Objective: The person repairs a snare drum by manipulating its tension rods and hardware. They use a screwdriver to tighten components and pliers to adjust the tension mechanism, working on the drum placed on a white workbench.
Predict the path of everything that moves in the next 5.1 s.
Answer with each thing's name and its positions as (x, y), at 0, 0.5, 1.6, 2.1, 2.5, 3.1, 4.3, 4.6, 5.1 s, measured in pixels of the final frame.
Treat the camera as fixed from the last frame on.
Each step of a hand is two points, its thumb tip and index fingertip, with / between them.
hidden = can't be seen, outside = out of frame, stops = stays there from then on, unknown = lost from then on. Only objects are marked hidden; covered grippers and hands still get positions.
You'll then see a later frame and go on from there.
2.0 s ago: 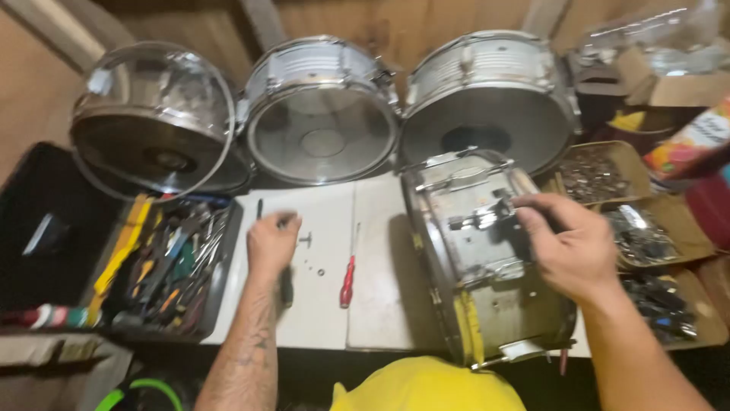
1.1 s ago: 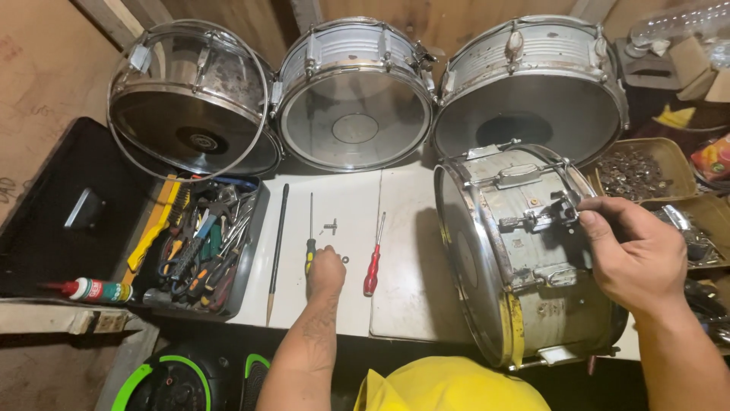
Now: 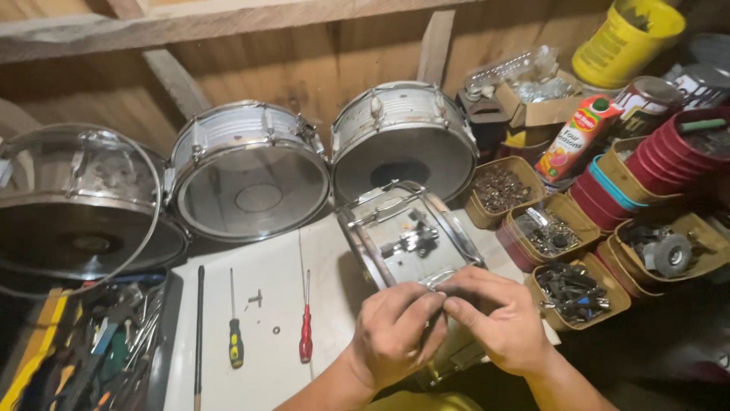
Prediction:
left hand: (444, 310)/(437, 299) (438, 256)/(412, 243) (429, 242)/(420, 244) (431, 245)/(422, 245) (432, 250)/(423, 250) stops
right hand: (446, 304)/(438, 292) (458, 250)/(453, 244) (436, 230)/(432, 227) (439, 234)/(434, 230) (442, 237)/(433, 234) (442, 240)/(437, 236) (438, 241)/(435, 236) (438, 238)/(437, 237) (433, 236)/(436, 232)

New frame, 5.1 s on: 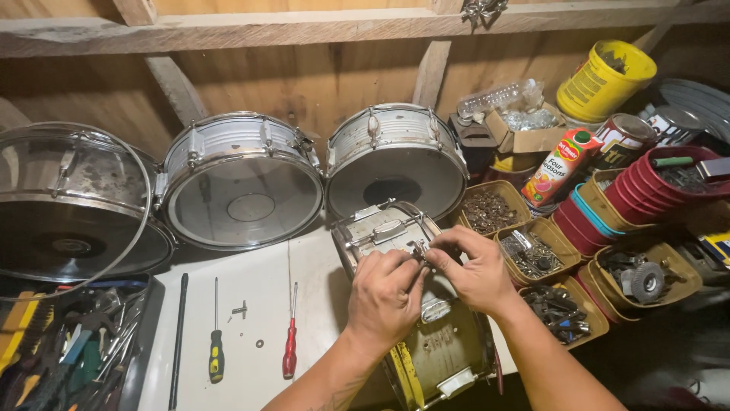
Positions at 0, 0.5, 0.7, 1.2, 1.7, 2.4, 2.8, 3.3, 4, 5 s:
right hand: (429, 253)/(431, 250) (429, 244)/(450, 270) (442, 254)/(432, 250) (451, 251)/(439, 262) (450, 255)/(432, 242) (449, 256)/(432, 255) (451, 256)/(433, 252) (451, 255)/(430, 252) (433, 253)/(433, 258) (434, 251)/(440, 264)

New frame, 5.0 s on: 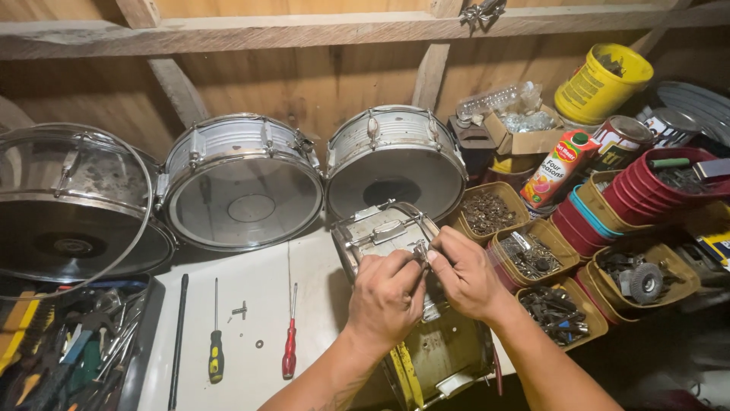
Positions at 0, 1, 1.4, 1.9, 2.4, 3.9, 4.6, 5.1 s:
yellow and black screwdriver: (216, 333) (207, 343) (222, 326) (303, 307) (310, 298) (305, 288) (306, 294) (302, 288)
left hand: (423, 274)/(418, 274) (218, 362)/(216, 363) (218, 358)/(207, 334) (283, 341)/(280, 310) (291, 331)/(288, 301) (293, 321)/(294, 301) (299, 314)/(298, 290) (305, 309)/(291, 293)
right hand: (432, 251)/(438, 265) (430, 246)/(430, 243) (425, 248)/(429, 255) (428, 249)/(429, 254) (426, 249)/(433, 261) (428, 244)/(437, 258) stops

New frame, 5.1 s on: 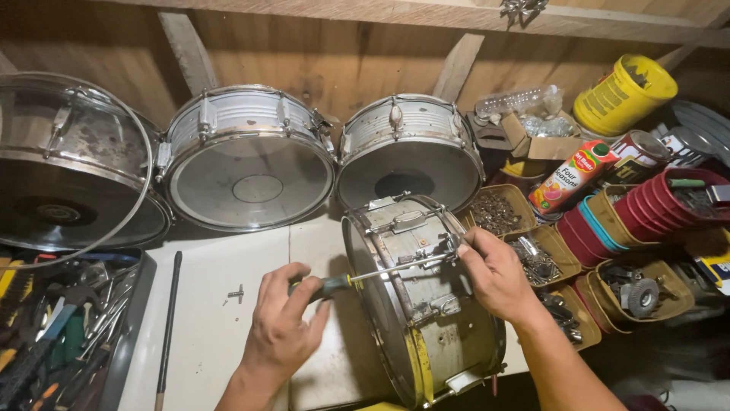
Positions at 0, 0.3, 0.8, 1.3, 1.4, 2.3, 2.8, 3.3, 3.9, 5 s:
yellow and black screwdriver: (344, 282) (344, 282) (345, 285) (346, 287) (349, 285) (206, 336) (237, 333) (250, 324) (238, 333) (241, 329)
red-handled pliers: (494, 386) (494, 386) (494, 386) (494, 386) (494, 386) (494, 386) (483, 353) (477, 335) (527, 361) (524, 261)
left hand: (328, 301)/(318, 283) (327, 295)/(328, 286) (320, 291)/(326, 295) (322, 292)/(327, 298) (324, 291)/(328, 296) (216, 355)/(200, 350) (254, 337)/(238, 345) (266, 330)/(247, 340) (256, 341)/(237, 346) (258, 335)/(241, 339)
right hand: (462, 245)/(468, 261) (463, 244)/(466, 258) (463, 244)/(470, 264) (469, 241)/(485, 264) (474, 242)/(479, 268) (498, 253)/(498, 246) (525, 272)/(529, 266) (477, 374)/(483, 359) (532, 371)/(524, 354) (557, 303)/(532, 266)

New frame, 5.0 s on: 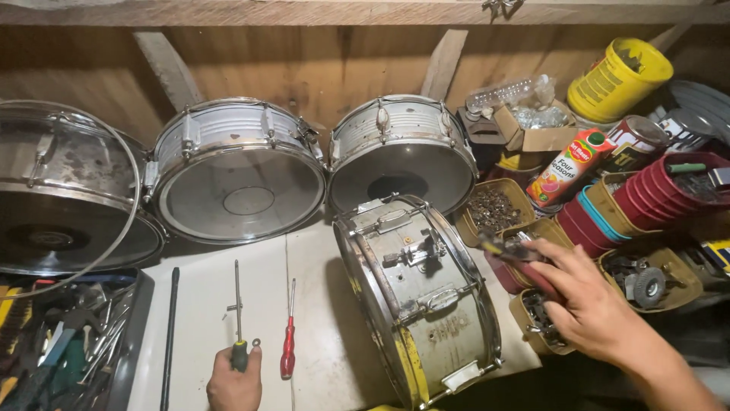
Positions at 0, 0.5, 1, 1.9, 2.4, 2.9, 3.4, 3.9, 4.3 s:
yellow and black screwdriver: (240, 342) (242, 343) (240, 341) (238, 342) (250, 337) (313, 311) (330, 302) stops
red-handled pliers: (519, 260) (494, 248) (493, 241) (484, 233) (489, 241) (488, 245) stops
left hand: (256, 348)/(241, 353) (258, 349)/(243, 354) (255, 348)/(241, 350) (254, 347)/(240, 351) (262, 340)/(250, 343) (300, 339)/(297, 310) (316, 322)/(319, 301) (316, 322)/(319, 300) (313, 298)/(310, 329)
right hand: (554, 303)/(525, 266) (548, 275)/(510, 251) (567, 263)/(510, 238) (565, 245)/(504, 225) (538, 241)/(525, 220) (505, 252)/(515, 213) (508, 256)/(519, 216) (508, 256)/(519, 217) (516, 249)/(521, 217)

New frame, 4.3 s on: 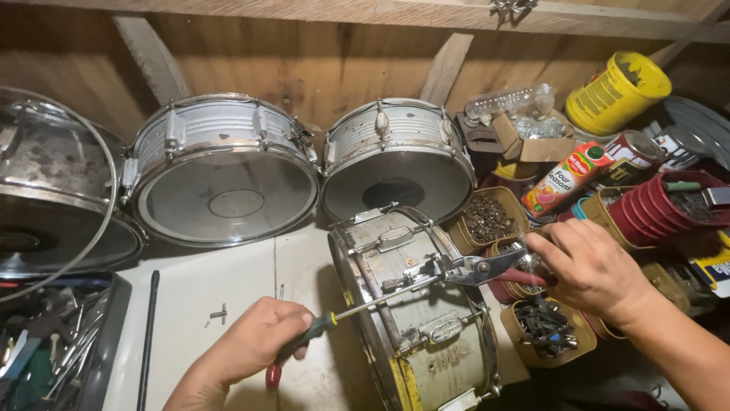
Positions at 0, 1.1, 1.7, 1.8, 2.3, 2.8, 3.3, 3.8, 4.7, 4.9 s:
yellow and black screwdriver: (328, 320) (323, 314) (326, 309) (327, 318) (324, 317) (326, 316) (320, 335) (325, 333) (332, 331) (326, 331)
red-handled pliers: (497, 268) (498, 275) (499, 277) (499, 278) (500, 280) (503, 284) (500, 288) (499, 283) (489, 279) (486, 278)
left hand: (310, 318)/(306, 352) (305, 319)/(309, 329) (316, 321)/(305, 305) (320, 342)/(306, 315) (312, 325)/(313, 337) (318, 331)/(316, 316) (317, 347)/(309, 337) (320, 345)/(316, 341) (333, 348)/(323, 338) (327, 347)/(316, 337)
right hand: (522, 270)/(529, 237) (552, 261)/(531, 243) (547, 268)/(532, 246) (542, 269)/(530, 248) (560, 271)/(534, 248) (536, 274)/(534, 254) (553, 274)/(535, 257) (550, 274)/(534, 254) (543, 277)/(522, 252) (537, 278)/(523, 269)

